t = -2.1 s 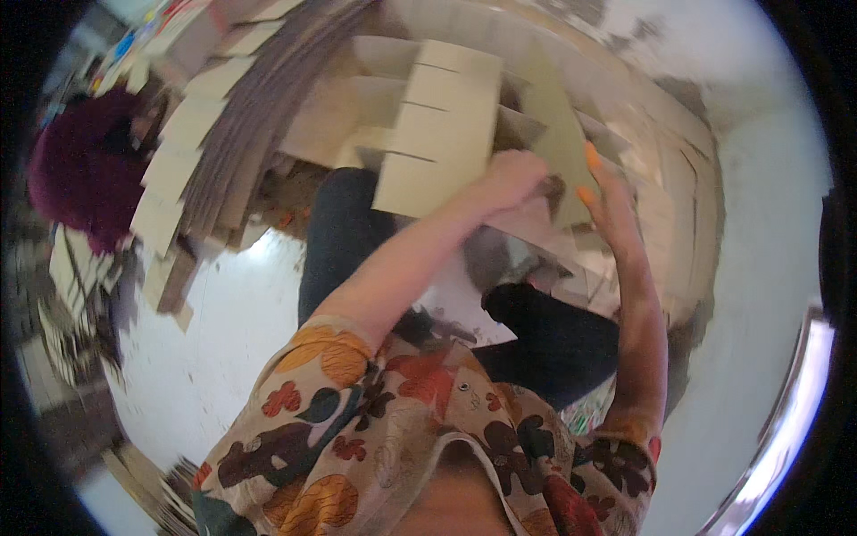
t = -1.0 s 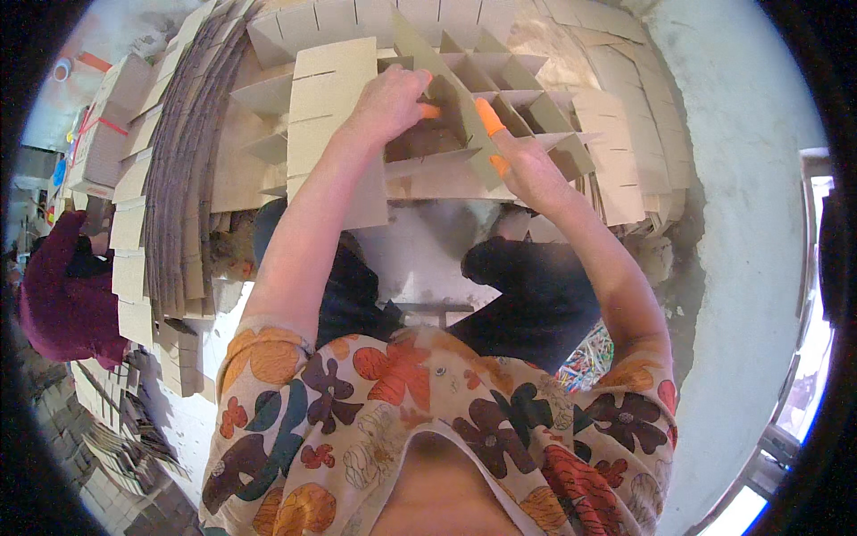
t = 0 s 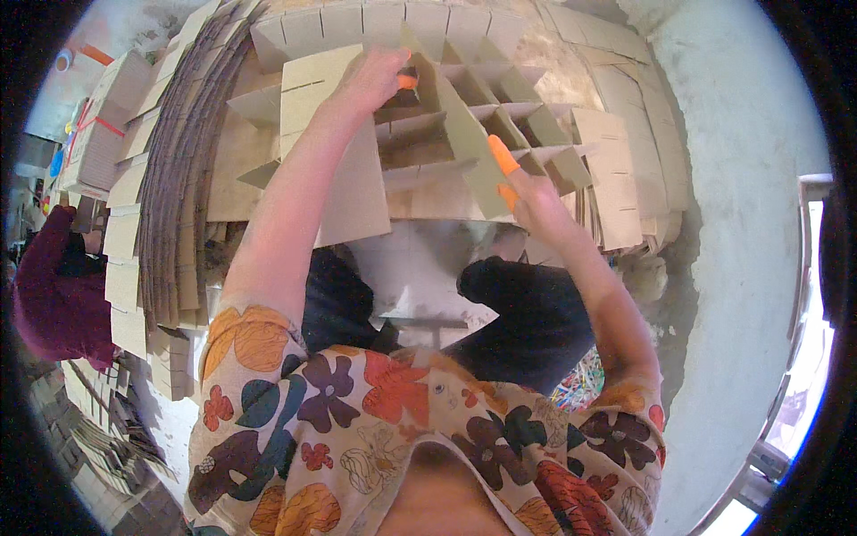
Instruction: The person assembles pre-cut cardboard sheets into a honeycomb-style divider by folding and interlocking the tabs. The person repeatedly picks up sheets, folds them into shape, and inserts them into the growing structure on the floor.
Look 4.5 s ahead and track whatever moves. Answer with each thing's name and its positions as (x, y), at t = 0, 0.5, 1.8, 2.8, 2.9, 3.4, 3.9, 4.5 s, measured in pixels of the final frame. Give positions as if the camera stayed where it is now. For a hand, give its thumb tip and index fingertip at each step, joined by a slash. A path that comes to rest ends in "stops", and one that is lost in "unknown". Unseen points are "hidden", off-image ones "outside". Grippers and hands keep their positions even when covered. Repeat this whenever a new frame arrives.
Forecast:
cardboard honeycomb divider: (418, 123) (424, 132) (395, 133) (408, 124) (407, 123) (404, 123) (401, 121) (424, 131)
short slotted cardboard sheet: (465, 134) (454, 138) hidden (442, 116) stops
short slotted cardboard sheet: (332, 145) (332, 145) (409, 116) (389, 120) (389, 119) (374, 112) (382, 112) (388, 140)
left hand: (407, 84)/(402, 77) (387, 87)/(378, 79) (388, 182)/(382, 171) (385, 166)/(383, 160) (384, 166)/(382, 160) (386, 166)/(384, 157) (383, 168)/(381, 161) (343, 89)/(338, 86)
right hand: (502, 192)/(497, 147) (486, 190)/(485, 166) (462, 171)/(463, 140) (433, 161)/(431, 151) (437, 160)/(434, 149) (429, 159)/(430, 149) (435, 175)/(426, 125) (611, 186)/(627, 175)

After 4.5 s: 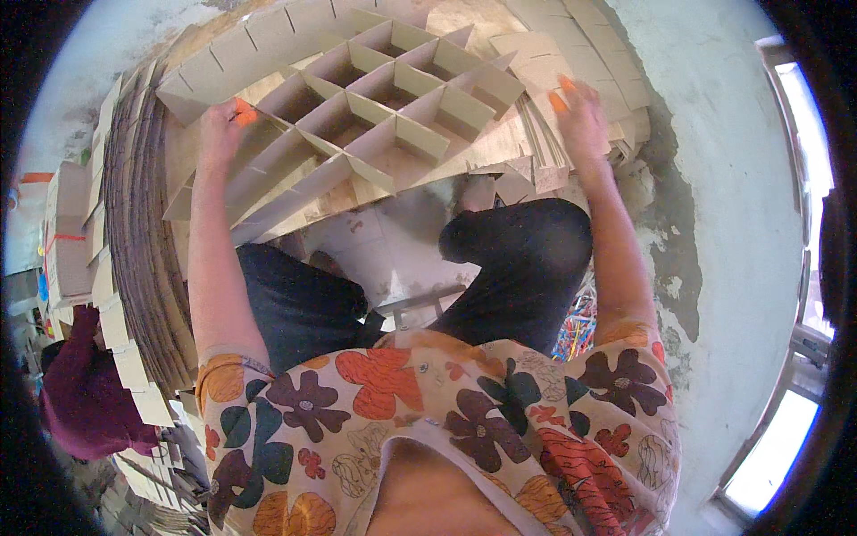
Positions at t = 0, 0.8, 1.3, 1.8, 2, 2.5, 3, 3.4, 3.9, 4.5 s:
cardboard honeycomb divider: (345, 118) (335, 125) (335, 125) (327, 122) (304, 128) (326, 118) (328, 117) (338, 114) (333, 114) (330, 111)
short slotted cardboard sheet: (542, 87) (550, 91) (550, 72) (506, 5) (324, 95) (266, 138) (262, 145) (267, 157) (259, 159) (273, 165)
left hand: (253, 112)/(248, 111) (281, 268)/(268, 257) (260, 233)/(240, 225) (261, 227)/(235, 213) (260, 215)/(252, 206) (272, 207)/(268, 199) (274, 206)/(270, 199) (282, 206)/(277, 197) (279, 199)/(277, 190) (266, 202)/(263, 191)
right hand: (552, 102)/(566, 85) (552, 111)/(568, 113) (574, 99)/(583, 88) (526, 33)/outside (348, 93)/(327, 8) (282, 138)/(257, 86) (281, 150)/(249, 99) (278, 170)/(256, 136) (294, 167)/(286, 157) (310, 164)/(311, 154)

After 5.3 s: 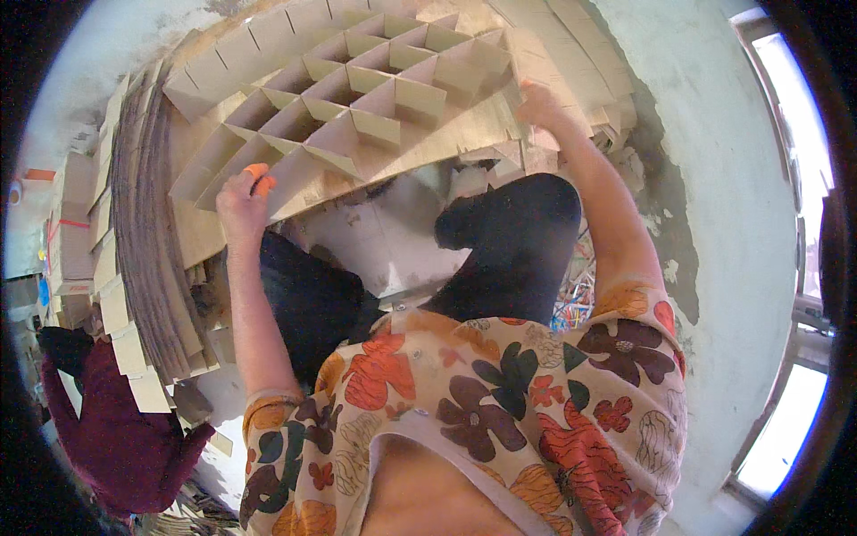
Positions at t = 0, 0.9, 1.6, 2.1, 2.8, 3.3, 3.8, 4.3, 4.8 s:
cardboard honeycomb divider: (341, 110) (324, 106) (317, 103) (319, 101) (314, 101) (326, 107) (318, 119) (308, 129) (314, 149)
short slotted cardboard sheet: (533, 83) (197, 175) (190, 176) (188, 177) (213, 181) (215, 180) (220, 186) hidden hidden
left hand: (265, 181)/(260, 167) (249, 210)/(244, 199) (252, 203)/(248, 195) (253, 206)/(250, 197) (258, 209)/(254, 202) (254, 210)/(249, 205) (250, 215)/(237, 203) (252, 177)/(222, 123) (256, 169)/(255, 153)
right hand: (519, 109)/(524, 95) (280, 143)/(273, 132) (265, 167)/(256, 154) (267, 159)/(251, 137) (288, 177)/(271, 164) (285, 186)/(278, 179) (278, 197)/(285, 180) (317, 102)/(335, 66) (357, 111)/(354, 107)

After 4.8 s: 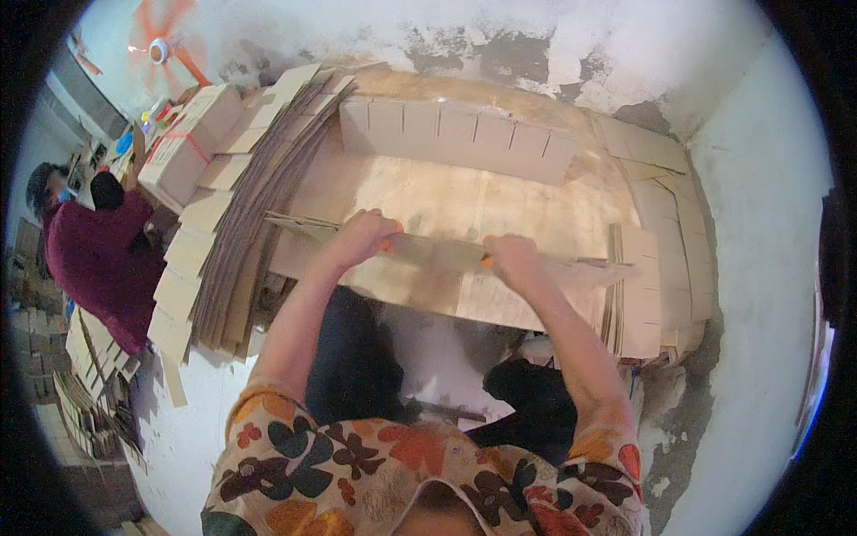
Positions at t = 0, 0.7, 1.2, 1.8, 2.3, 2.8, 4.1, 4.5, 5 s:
cardboard honeycomb divider: (439, 255) (248, 174) hidden hidden hidden hidden hidden hidden hidden
short slotted cardboard sheet: (640, 295) (640, 295) (631, 283) (630, 273) (625, 278) (669, 238) (613, 201) (613, 203) (602, 196)
long slotted cardboard strip: (458, 138) (458, 138) (458, 138) (458, 138) (459, 149) (455, 141) (452, 147) (454, 147) (467, 199)
left hand: (389, 247)/(396, 233) (213, 222)/(198, 209) (362, 207)/(349, 187) (511, 143)/(515, 119) (505, 150)/(512, 142) (508, 144)/(516, 132) (514, 143)/(516, 140) (506, 151)/(512, 147) (530, 203)/(534, 206)
right hand: (495, 255)/(494, 249) (605, 304)/(642, 296) (604, 314)/(620, 311) (624, 319)/(632, 312) (633, 321)/(640, 310) (666, 281)/(686, 264) (614, 245)/(639, 228) (614, 243)/(640, 226) (610, 233)/(633, 210)

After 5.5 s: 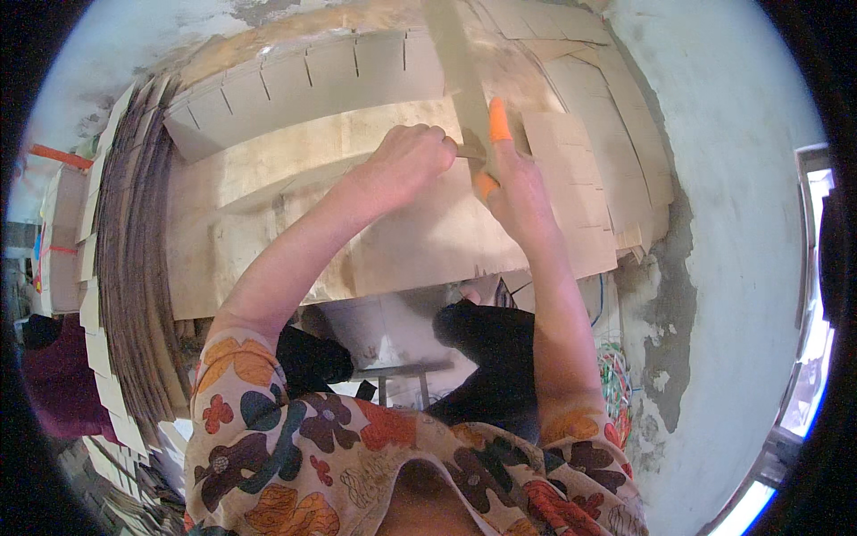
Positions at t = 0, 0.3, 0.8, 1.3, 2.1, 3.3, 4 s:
short slotted cardboard sheet: (463, 83) (456, 84) (462, 65) (456, 60) (460, 67) (449, 75) (452, 89)
long slotted cardboard strip: (355, 167) (339, 176) (392, 191) (385, 199) (392, 200) (397, 201) (387, 212)
long slotted cardboard strip: (308, 83) (308, 83) (301, 83) (310, 98) (369, 136) (371, 128) (367, 143)
long slotted cardboard strip: hidden hidden hidden (277, 77) (292, 82) (294, 87) (312, 91)
left hand: (429, 157)/(435, 154) (441, 168)/(435, 156) (363, 60)/(366, 31) (378, 67)/(380, 64) (380, 50)/(363, 21) (369, 46)/(370, 43) (406, 49)/(401, 38)
right hand: (487, 169)/(505, 109) (490, 174)/(499, 110) (476, 164)/(505, 106) (480, 164)/(500, 106) (486, 186)/(494, 126) (477, 183)/(486, 128) (479, 184)/(478, 138)

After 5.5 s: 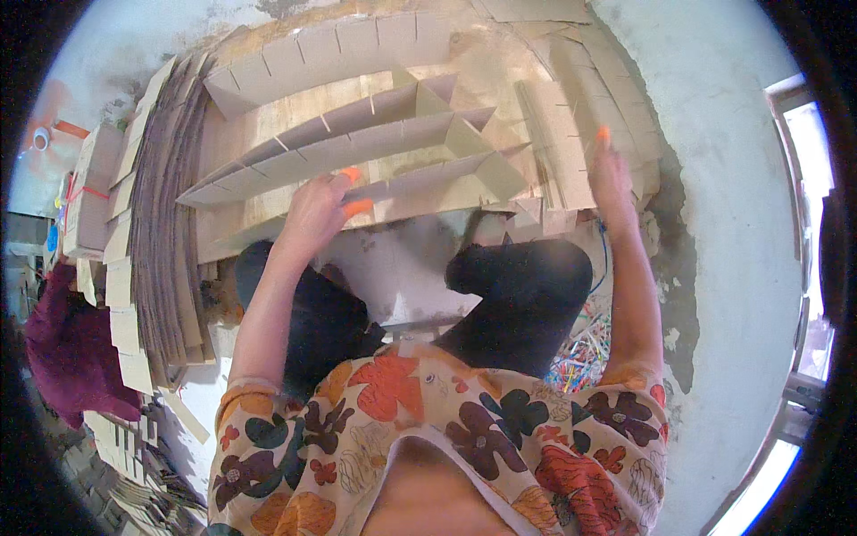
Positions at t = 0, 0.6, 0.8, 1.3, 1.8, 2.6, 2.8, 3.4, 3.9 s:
long slotted cardboard strip: (368, 192) (368, 192) (368, 192) (368, 192) (368, 192) (368, 192) (328, 205) (348, 190) (348, 190)
long slotted cardboard strip: (341, 154) (341, 154) (341, 154) (341, 154) (290, 207) (304, 186) (311, 166) (327, 157) (326, 156)
long slotted cardboard strip: (328, 127) (311, 148) (311, 147) (309, 145) (306, 126) stops
short slotted cardboard sheet: (584, 114) (436, 108) (436, 108) (431, 113) (396, 113) (415, 126) (410, 120) (411, 120) (405, 108)
left hand: (360, 201)/(352, 179) (359, 146)/(350, 136) (350, 152)/(346, 143) (364, 146)/(359, 130) (392, 179)/(392, 177) (390, 178)/(387, 173) (396, 183)/(390, 170) (367, 134)/(359, 128) (368, 138)/(353, 132)
right hand: (600, 159)/(601, 132) (526, 148)/(512, 107) (516, 146)/(504, 103) (504, 134)/(476, 95) (470, 142)/(429, 82) (467, 162)/(438, 107) (465, 165)/(446, 119) (462, 176)/(468, 163) (458, 175)/(464, 158)

